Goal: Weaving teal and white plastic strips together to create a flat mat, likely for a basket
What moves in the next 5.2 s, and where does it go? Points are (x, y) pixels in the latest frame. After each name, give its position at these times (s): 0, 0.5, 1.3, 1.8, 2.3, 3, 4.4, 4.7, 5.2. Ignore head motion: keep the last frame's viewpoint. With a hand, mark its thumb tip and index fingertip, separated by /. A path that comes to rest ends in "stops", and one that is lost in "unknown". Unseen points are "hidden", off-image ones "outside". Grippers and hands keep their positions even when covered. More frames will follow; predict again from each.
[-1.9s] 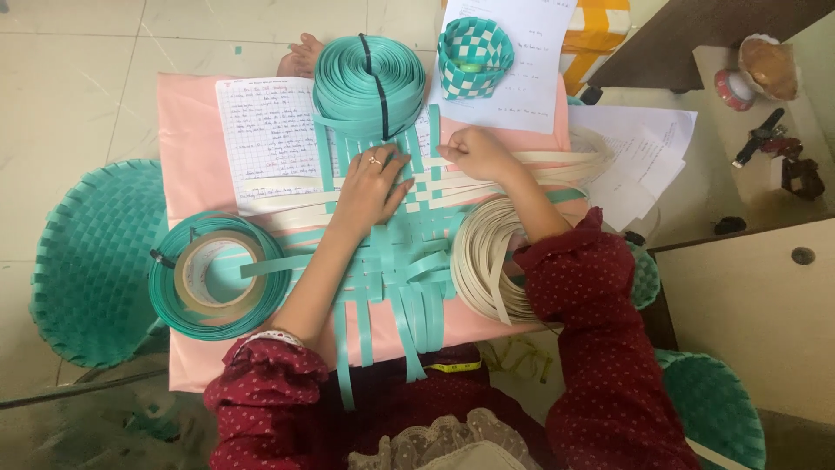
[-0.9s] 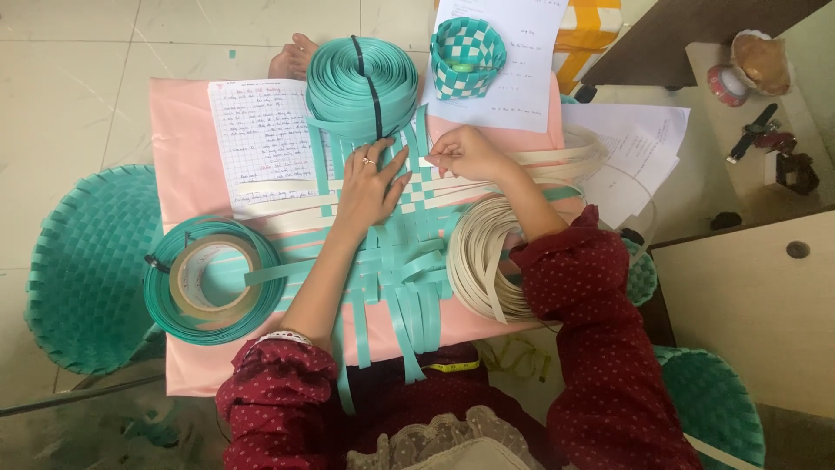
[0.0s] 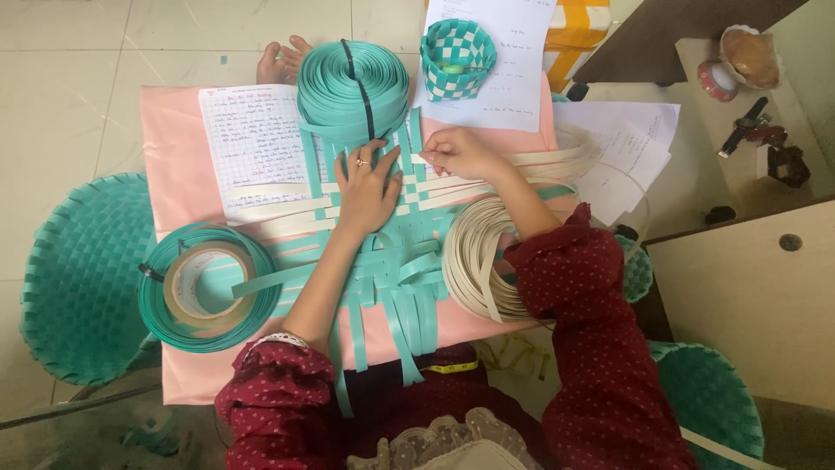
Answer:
white plastic weaving strip: (527, 158) (531, 160) (531, 158) (531, 159) (530, 155) (528, 155) (498, 144) stops
left hand: (398, 174)/(400, 150) (400, 172)/(400, 143) (401, 170)/(401, 146) (400, 170)/(402, 146) (401, 170)/(400, 154) (401, 172)/(401, 160) (362, 153)/(366, 154) (369, 169)/(367, 145) (372, 170)/(375, 152)
right hand: (429, 158)/(426, 160) (432, 152)/(428, 156) (430, 151)/(428, 154) (429, 151)/(425, 155) (431, 161)/(429, 163) (434, 160)/(433, 163) (388, 164)/(395, 161) (397, 157)/(404, 164) (401, 156)/(408, 166)

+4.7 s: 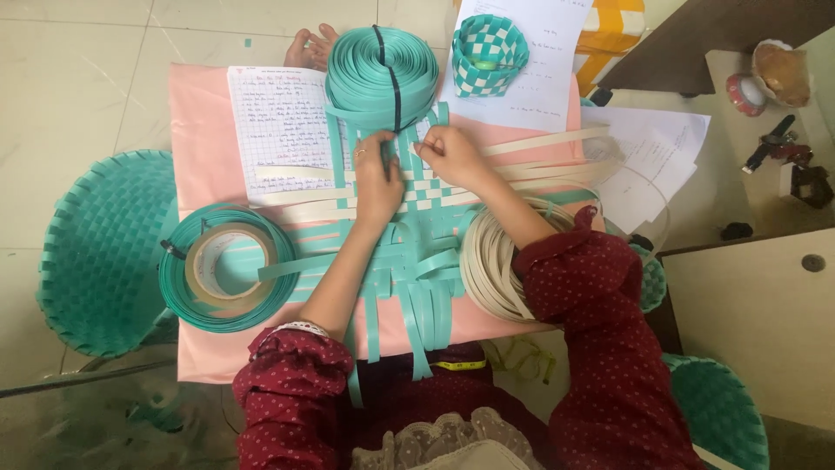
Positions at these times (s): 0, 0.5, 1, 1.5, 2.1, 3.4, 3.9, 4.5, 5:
white plastic weaving strip: (522, 142) (522, 145) (522, 150) (522, 144) (522, 145) (512, 138) (510, 132) stops
left hand: (393, 160)/(393, 135) (396, 161)/(400, 143) (395, 161)/(392, 139) (395, 157)/(391, 133) (391, 155)/(392, 132) (364, 140)/(361, 123) (370, 155)/(368, 141) stops
right hand: (420, 150)/(426, 157) (424, 148)/(430, 159) (423, 149)/(420, 150) (418, 147)/(414, 150) (408, 144)/(413, 154) (396, 152)/(394, 149) (402, 144)/(405, 154) (401, 148)/(397, 152) (401, 146)/(398, 153)

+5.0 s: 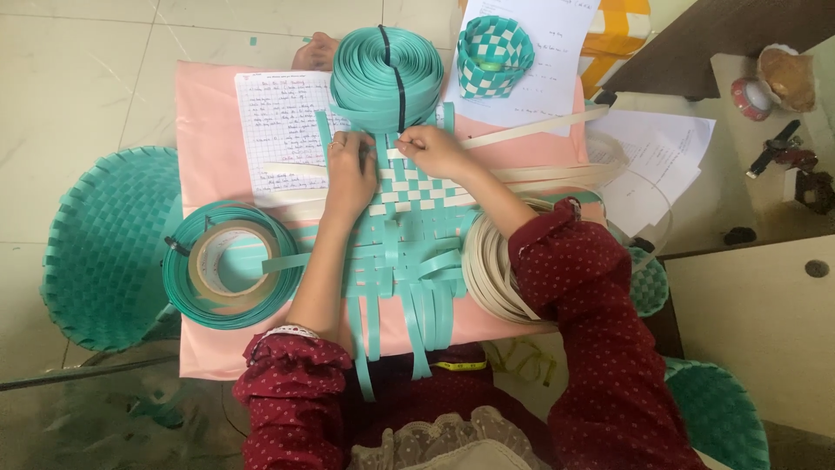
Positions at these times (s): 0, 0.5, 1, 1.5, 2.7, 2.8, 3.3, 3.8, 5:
white plastic weaving strip: (511, 133) (512, 132) (508, 135) (506, 125) (461, 143) (461, 149) (512, 165) (490, 157) (491, 145)
left hand: (371, 154)/(373, 145) (375, 149)/(374, 148) (377, 146)/(374, 150) (363, 143)/(364, 148) (321, 131)/(323, 133) (320, 131)/(322, 134) (318, 129)/(322, 134) (333, 127)/(335, 133) (340, 153)/(339, 126)
right hand: (404, 145)/(402, 152) (403, 142)/(401, 152) (400, 145)/(399, 156) (395, 150)/(394, 147) (459, 133)/(468, 132) (464, 141)/(474, 144) (404, 135)/(400, 127) (364, 147)/(363, 150) (378, 154)/(374, 152)

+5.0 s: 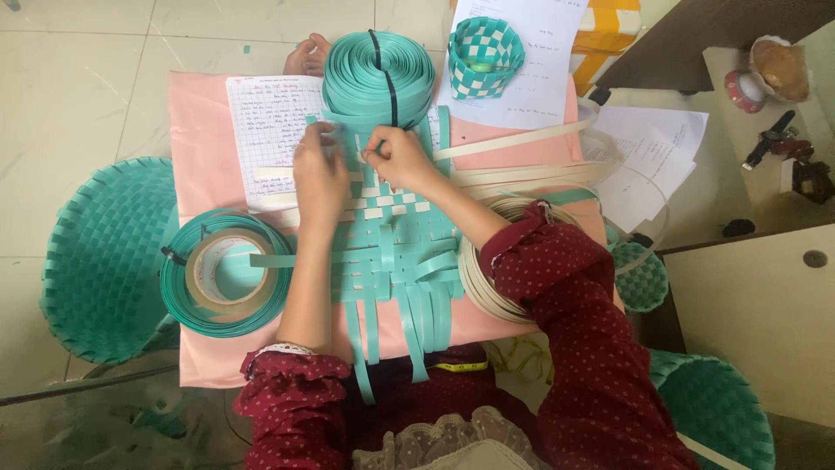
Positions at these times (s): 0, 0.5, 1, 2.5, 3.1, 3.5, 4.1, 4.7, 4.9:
white plastic weaving strip: (485, 145) (486, 137) (485, 137) (486, 130) (485, 122) (484, 119) (481, 132) stops
left hand: (334, 156)/(333, 130) (328, 164)/(337, 149) (350, 175)/(334, 163) (348, 154)/(336, 142) (345, 154)/(339, 128) (345, 155)/(336, 154) (345, 156)/(336, 157) (320, 148)/(317, 144) (322, 143)/(311, 137)

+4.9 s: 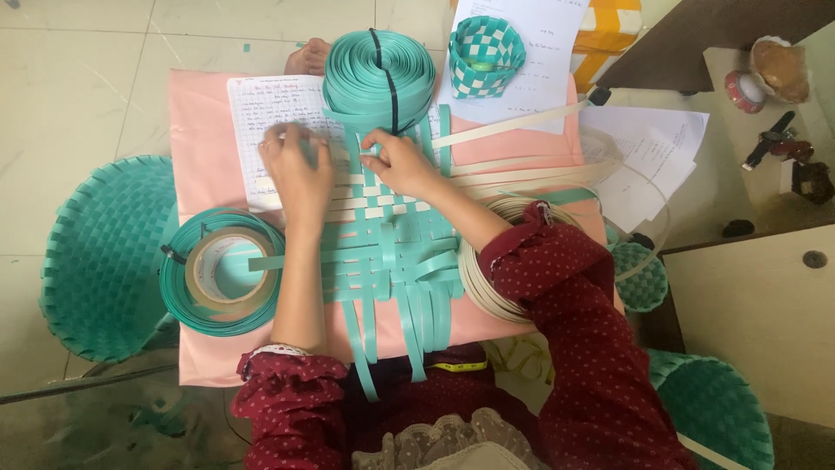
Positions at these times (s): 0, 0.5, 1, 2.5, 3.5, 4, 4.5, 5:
white plastic weaving strip: (478, 132) (475, 143) (462, 147) (448, 156) (448, 154) (448, 157) (453, 153) (456, 161)
left hand: (323, 144)/(313, 138) (335, 127)/(306, 107) (369, 217)/(342, 182) (356, 319)/(346, 280) (383, 322)/(349, 276) stops
right hand: (371, 158)/(367, 150) (372, 158)/(365, 152) (422, 98)/(420, 92) (463, 160)/(461, 151) (462, 159)/(460, 148) (449, 154)/(444, 115) (472, 151)/(465, 147) (469, 157)/(469, 154)

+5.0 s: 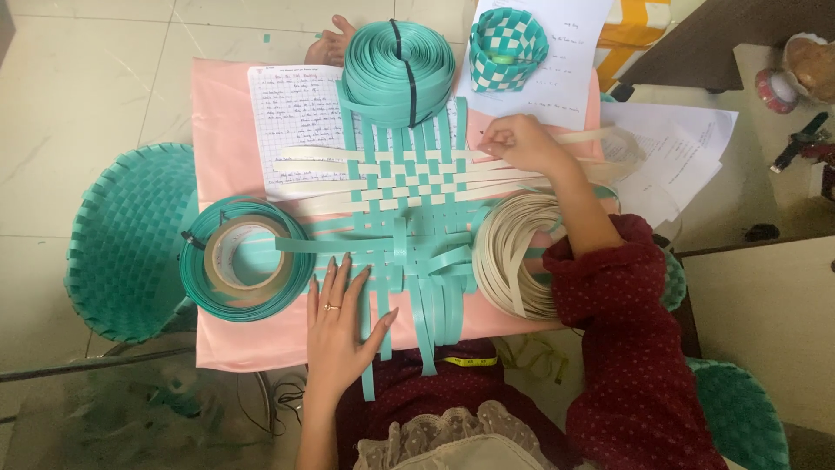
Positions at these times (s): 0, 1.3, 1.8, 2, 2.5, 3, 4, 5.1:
white plastic weaving strip: (472, 154) (494, 152) (490, 148) (490, 150) (494, 148) (477, 153) stops
left hand: (394, 315)/(366, 270) (384, 187)/(349, 144) (385, 196)/(342, 155) (391, 202)/(341, 157) (391, 204)/(346, 157) (368, 241)/(358, 200) stops
right hand: (487, 150)/(486, 147) (417, 201)/(426, 143) (420, 202)/(431, 150) (423, 219)/(432, 151) (425, 202)/(432, 148) (426, 242)/(432, 187) (426, 235)/(430, 191) (417, 235)/(421, 191)

